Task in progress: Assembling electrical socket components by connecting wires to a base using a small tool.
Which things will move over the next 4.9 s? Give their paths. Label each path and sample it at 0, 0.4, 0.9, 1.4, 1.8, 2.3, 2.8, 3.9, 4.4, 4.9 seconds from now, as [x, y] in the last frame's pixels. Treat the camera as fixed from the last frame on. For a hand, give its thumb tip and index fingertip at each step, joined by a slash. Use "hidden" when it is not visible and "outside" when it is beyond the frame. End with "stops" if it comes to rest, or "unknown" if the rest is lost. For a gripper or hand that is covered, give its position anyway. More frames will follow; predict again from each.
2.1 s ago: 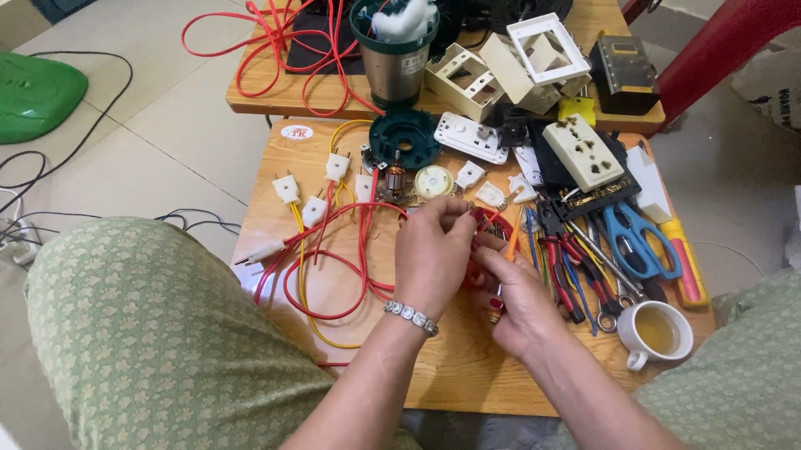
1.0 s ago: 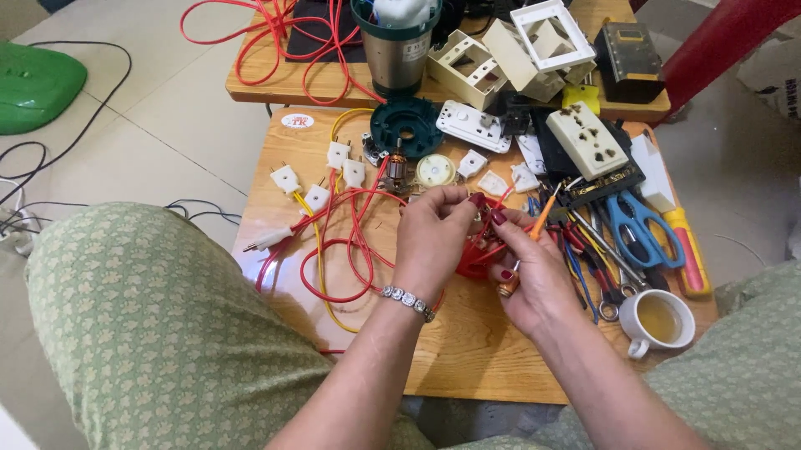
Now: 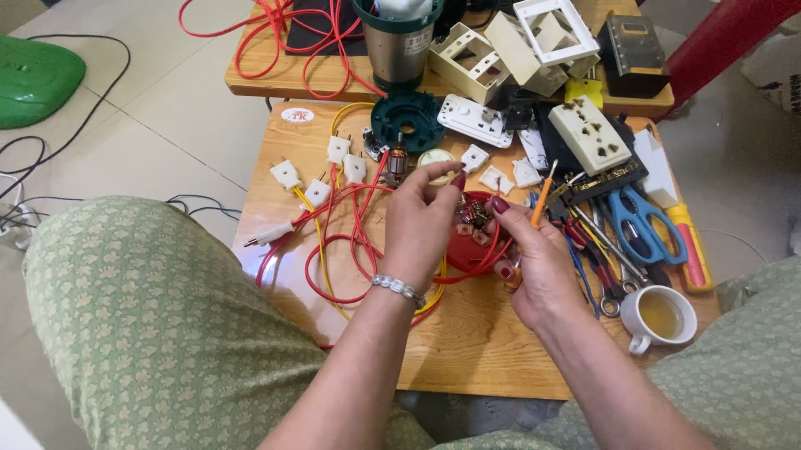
orange screwdriver: [536, 219] [526, 220] [517, 222] [520, 218] [514, 227] [512, 229] [529, 218] [530, 225] [535, 223] [522, 225]
red electrical cable: [486, 264] [483, 267] [479, 269] [482, 266] [479, 267] [481, 272] [487, 272] [487, 279] [488, 277] [485, 286]
small brass plug pin: hidden hidden hidden hidden hidden hidden hidden [461, 190] [471, 199] [479, 208]
left hand: [456, 188]/[460, 171] [464, 191]/[464, 193] [475, 195]/[473, 193] [471, 192]/[477, 193] [478, 180]/[482, 183] [474, 180]/[477, 183] [476, 187]/[479, 191] [458, 177]/[467, 178] [468, 197]/[475, 195] [474, 206]/[471, 203]
right hand: [498, 202]/[495, 206] [489, 210]/[489, 216] [474, 221]/[481, 213] [491, 212]/[488, 214] [497, 209]/[487, 214] [494, 207]/[485, 214] [486, 209]/[490, 214] [497, 213]/[492, 216] [489, 208]/[497, 213] [471, 228]/[480, 222]

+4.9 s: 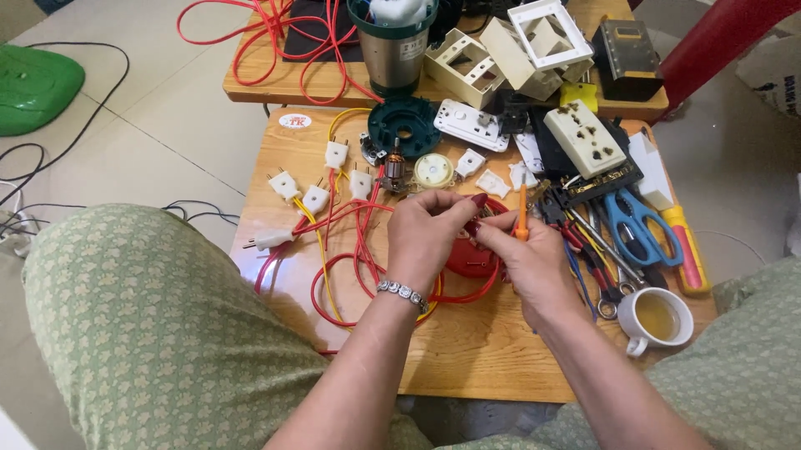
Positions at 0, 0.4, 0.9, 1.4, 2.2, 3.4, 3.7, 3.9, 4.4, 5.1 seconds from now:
small brass plug pin: [478, 210] [474, 213] [453, 210] [432, 207] [476, 208] [449, 192] [452, 194] stops
left hand: [473, 209]/[470, 205] [468, 211]/[467, 207] [471, 206]/[478, 202] [425, 187]/[432, 162] [473, 202]/[469, 199] [443, 186]/[441, 181] [443, 188]/[440, 183] [444, 191]/[443, 184] [450, 192]/[450, 183] [453, 191]/[453, 173]
right hand: [470, 230]/[479, 225] [471, 232]/[475, 225] [481, 226]/[478, 231] [483, 221]/[481, 216] [491, 215]/[494, 217] [478, 220]/[479, 216] stops

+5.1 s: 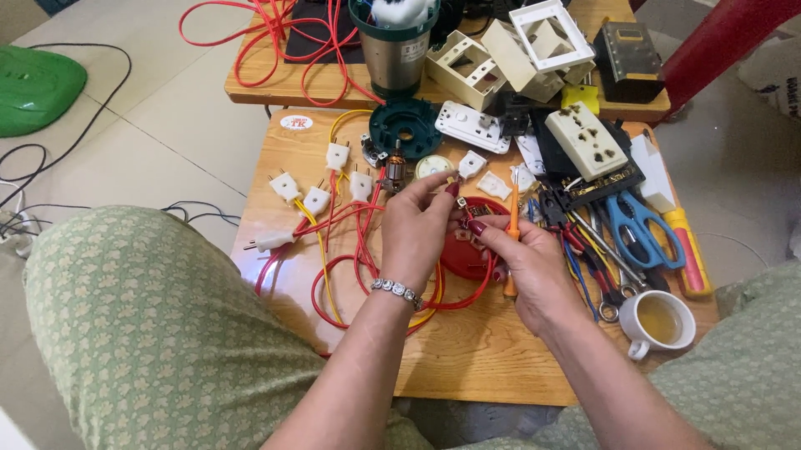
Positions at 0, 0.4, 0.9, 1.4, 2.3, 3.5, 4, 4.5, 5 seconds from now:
left hand: [453, 194]/[453, 176] [456, 200]/[459, 172] [451, 193]/[456, 164] [433, 186]/[436, 159] [467, 198]/[469, 196] [469, 187]/[468, 186] [440, 180]/[438, 170] [437, 181]/[435, 174] [441, 186]/[442, 180]

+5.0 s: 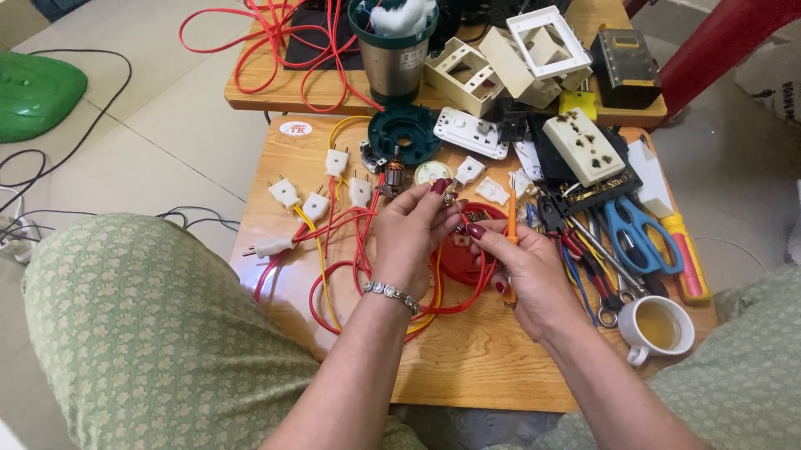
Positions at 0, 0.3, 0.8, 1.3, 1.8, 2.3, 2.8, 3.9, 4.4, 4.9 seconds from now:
small brass plug pin: [448, 196] [451, 200] [454, 198] [459, 203] [458, 201] [467, 204] [466, 201] [461, 203] stops
left hand: [439, 193]/[440, 187] [444, 192]/[446, 187] [446, 189]/[451, 184] [446, 198]/[447, 172] [450, 195]/[454, 173] [455, 195]/[469, 166] [462, 201]/[462, 176] [458, 204]/[455, 191] [455, 205]/[449, 196] [450, 209]/[446, 197]
right hand: [478, 232]/[477, 229] [479, 233]/[478, 229] [480, 230]/[480, 227] [473, 233]/[477, 227] [469, 230]/[472, 227] [483, 223]/[477, 228] [482, 220]/[482, 219] [477, 234]/[477, 219] [469, 227]/[469, 215] [466, 232]/[469, 215]

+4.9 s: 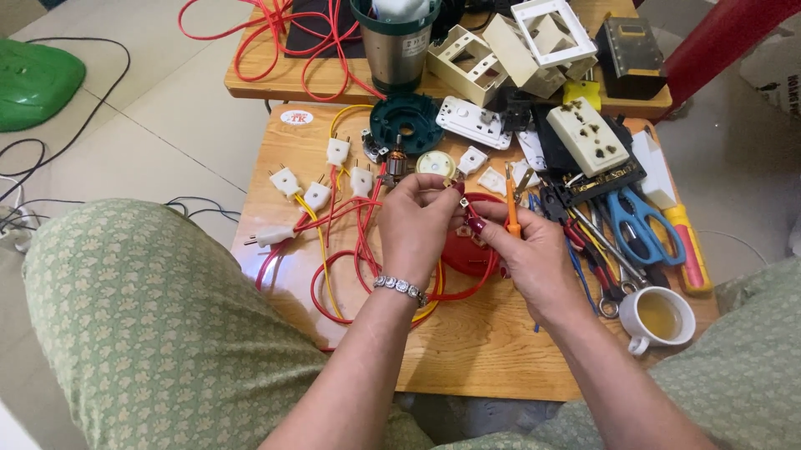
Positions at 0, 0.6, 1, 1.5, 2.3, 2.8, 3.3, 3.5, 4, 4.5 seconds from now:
left hand: [453, 198]/[448, 186] [458, 197]/[452, 190] [463, 198]/[456, 190] [464, 196]/[457, 189] [462, 188]/[460, 185] [465, 202]/[464, 182] [460, 202]/[458, 181] [461, 199]/[458, 185] [455, 201]/[455, 183] [450, 192]/[453, 176]
right hand: [468, 222]/[471, 205] [480, 215]/[477, 210] [484, 213]/[481, 208] [484, 215]/[481, 210] [486, 211]/[486, 210] [484, 213]/[484, 213] [481, 211]/[479, 205] [483, 213]/[480, 207] [480, 212]/[479, 207] [475, 219]/[482, 217]

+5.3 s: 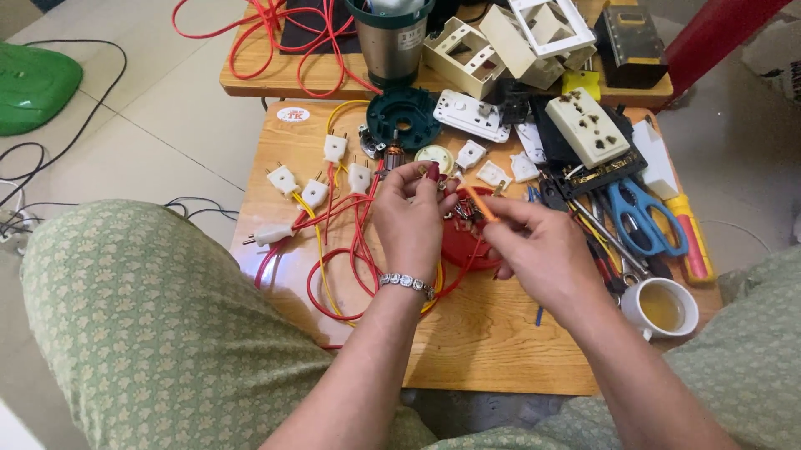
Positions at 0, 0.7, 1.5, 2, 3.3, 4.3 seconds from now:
orange screwdriver: [487, 212] [478, 226] [478, 225] [487, 236] [481, 229] [492, 251]
left hand: [426, 182]/[429, 166] [430, 184]/[423, 161] [437, 186]/[432, 164] [439, 187]/[438, 170] [439, 190]/[441, 172] [446, 195]/[448, 176]
right hand: [492, 233]/[485, 203] [487, 245]/[477, 220] [487, 246]/[479, 221] [501, 234]/[485, 221] [489, 243]/[478, 228] [494, 235]/[475, 233]

